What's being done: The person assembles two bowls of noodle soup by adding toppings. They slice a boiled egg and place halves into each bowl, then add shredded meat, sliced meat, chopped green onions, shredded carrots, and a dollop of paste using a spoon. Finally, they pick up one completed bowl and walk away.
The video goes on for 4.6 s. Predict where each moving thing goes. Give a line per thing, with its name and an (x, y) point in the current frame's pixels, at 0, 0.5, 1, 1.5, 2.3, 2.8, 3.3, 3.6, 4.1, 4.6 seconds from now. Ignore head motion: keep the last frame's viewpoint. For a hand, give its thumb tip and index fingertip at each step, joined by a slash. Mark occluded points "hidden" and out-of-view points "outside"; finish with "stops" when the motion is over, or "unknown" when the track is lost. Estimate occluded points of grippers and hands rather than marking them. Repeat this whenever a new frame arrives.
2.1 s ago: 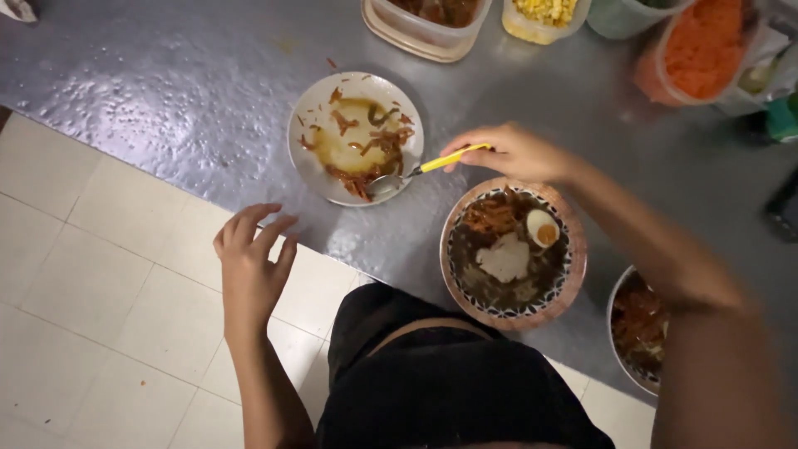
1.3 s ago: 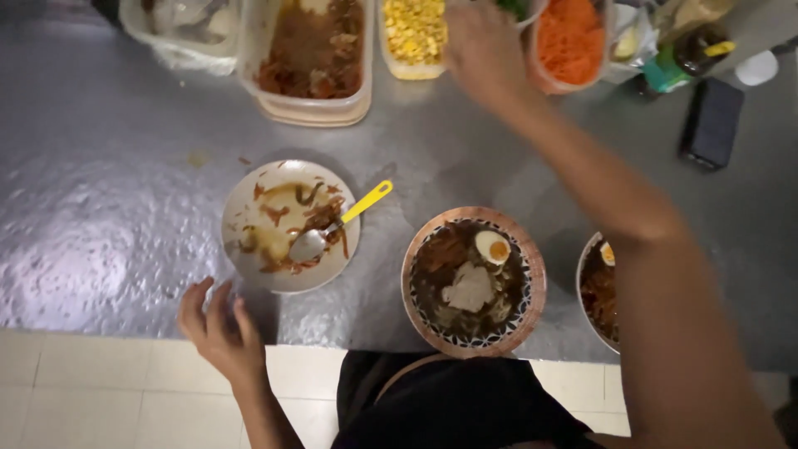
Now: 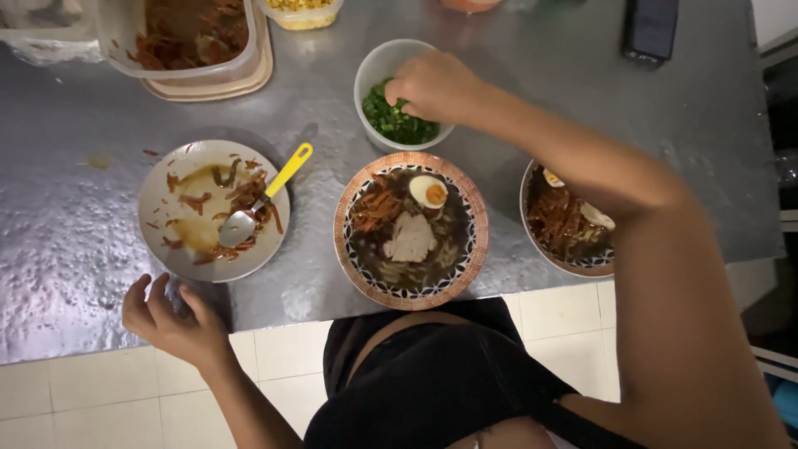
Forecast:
pinch of chopped green onions: hidden (399, 107) (402, 114) (445, 147) (446, 222) (446, 222) (451, 216) stops
pinch of chopped green onions: hidden hidden hidden hidden hidden hidden hidden hidden (451, 81) (589, 217)
left hand: (175, 286)/(165, 277) (176, 285)/(164, 276) (176, 285)/(166, 276) (178, 282)/(169, 275) (179, 278)/(170, 273) (178, 279)/(169, 272) (178, 278)/(168, 272) (181, 277)/(171, 271) (189, 275)/(179, 273) (196, 268)/(191, 262)
right hand: (404, 107)/(396, 106) (401, 118)/(384, 111) (403, 122)/(391, 120) (436, 152)/(428, 146) (458, 222)/(448, 222) (461, 223)/(446, 219) (441, 112)/(402, 90) (428, 94)/(426, 101) (446, 97)/(440, 84) (585, 218)/(587, 212)

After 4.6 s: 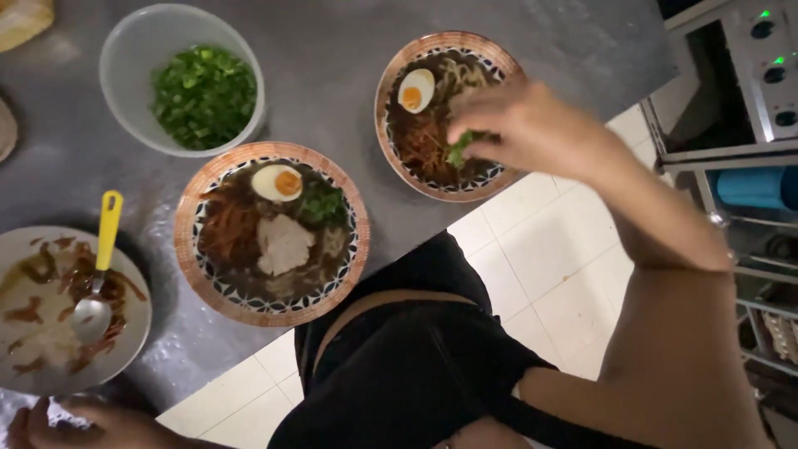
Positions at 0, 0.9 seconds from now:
pinch of chopped green onions: (460, 148) (464, 165)
right hand: (455, 153)/(454, 145) (474, 129)/(468, 122)

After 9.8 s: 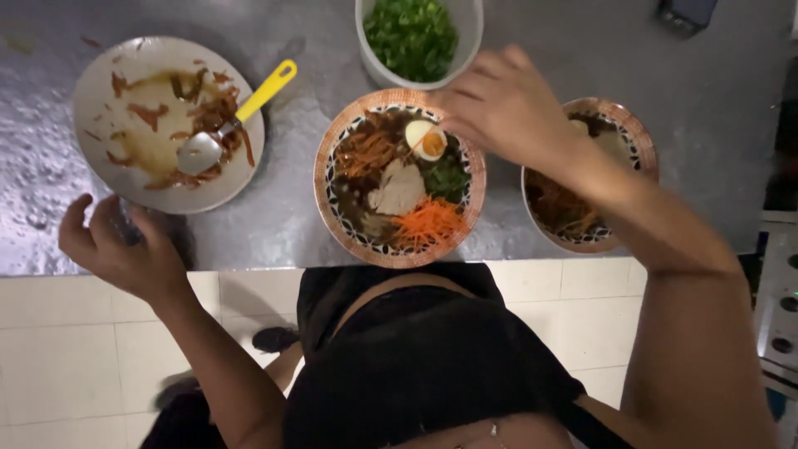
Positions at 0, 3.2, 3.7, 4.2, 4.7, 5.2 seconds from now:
glass jar of pale paste: hidden outside (347, 249) (326, 241) (331, 224) (325, 213)
yellow-handled metal spoon: hidden hidden (362, 254) (367, 261) (424, 231) (425, 194)
left hand: (124, 211)/(112, 200) (237, 166)/(194, 123) (368, 256)/(281, 205) (315, 220)/(283, 211) (359, 228)/(275, 190) (361, 222)/(274, 177)
right hand: (436, 126)/(426, 98) outside (409, 312)/(377, 266) (393, 302)/(380, 269) (519, 204)/(469, 198) (528, 113)/(475, 136)

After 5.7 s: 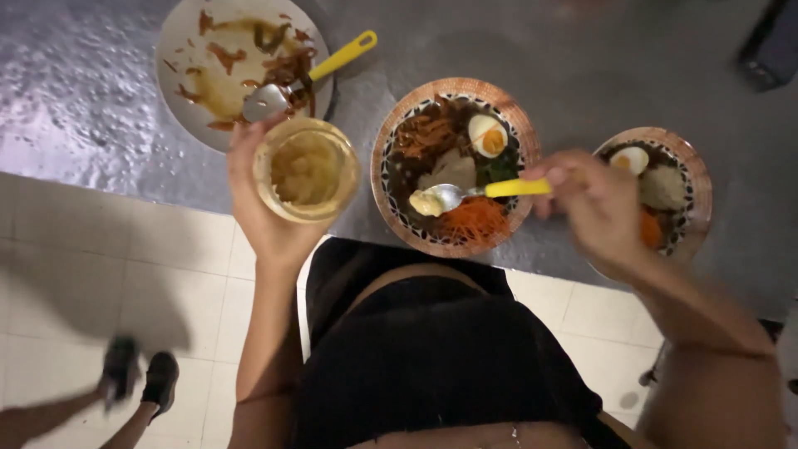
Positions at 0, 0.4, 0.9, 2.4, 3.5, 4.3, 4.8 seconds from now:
glass jar of pale paste: (305, 168) (333, 173) (365, 178) (380, 213) (405, 181) (443, 167) (469, 228)
yellow-handled metal spoon: (489, 190) (460, 218) (529, 197) (436, 240) (545, 146) (700, 290) (684, 280)
dollop of pale paste: hidden hidden hidden hidden (460, 170) (656, 262) (658, 258)
left hand: (356, 188)/(265, 129) (380, 188)/(298, 125) (401, 213)/(334, 134) (398, 209)/(345, 177) (430, 218)/(383, 135) (458, 210)/(458, 128) (483, 252)/(481, 184)
right hand: (557, 171)/(530, 172) (490, 247)/(467, 231) (608, 234)/(597, 220) (499, 289)/(479, 280) (678, 103)/(634, 124) (792, 322)/(762, 314) (732, 331)/(725, 315)

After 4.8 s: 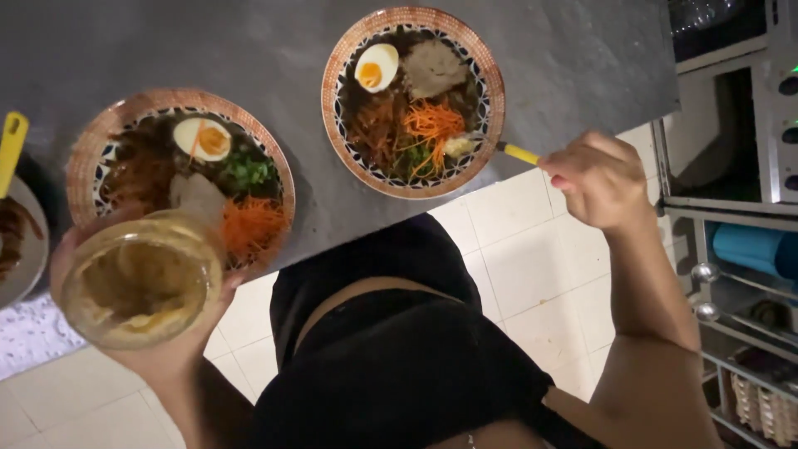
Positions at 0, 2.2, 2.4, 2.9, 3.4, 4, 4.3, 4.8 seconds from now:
patterned bowl of noodle soup: (181, 193) (181, 193) (184, 200) (206, 196) (217, 196) (218, 195) (210, 189) (205, 205)
pinch of chopped green onions: (248, 172) (248, 172) (251, 173) (266, 168) (272, 169) (268, 168) (256, 163) (252, 178)
bunch of shredded carrots: (252, 226) (252, 226) (251, 230) (265, 228) (273, 226) (269, 226) (260, 221) (252, 234)
yellow-handled metal spoon: (506, 148) hidden outside hidden hidden hidden hidden hidden
dollop of pale paste: hidden (173, 256) (174, 256) (186, 255) (196, 257) (194, 257) (185, 251) (179, 262)
dollop of pale paste: (459, 146) (341, 179) (341, 179) (341, 179) (341, 179) hidden hidden hidden
left hand: (231, 271)/(68, 244) (238, 297)/(104, 276) (262, 285)/(108, 270) (268, 262)/(122, 267) (276, 271)/(127, 264) (241, 282)/(78, 314) (259, 289)/(132, 322) (257, 288)/(114, 315)
right hand: (556, 180)/(549, 165) outside (244, 82)/(164, 56) (279, 139)/(166, 108) (284, 142)/(172, 111) (273, 145)/(179, 114) (192, 112)/(179, 131) (243, 161)/(156, 130)

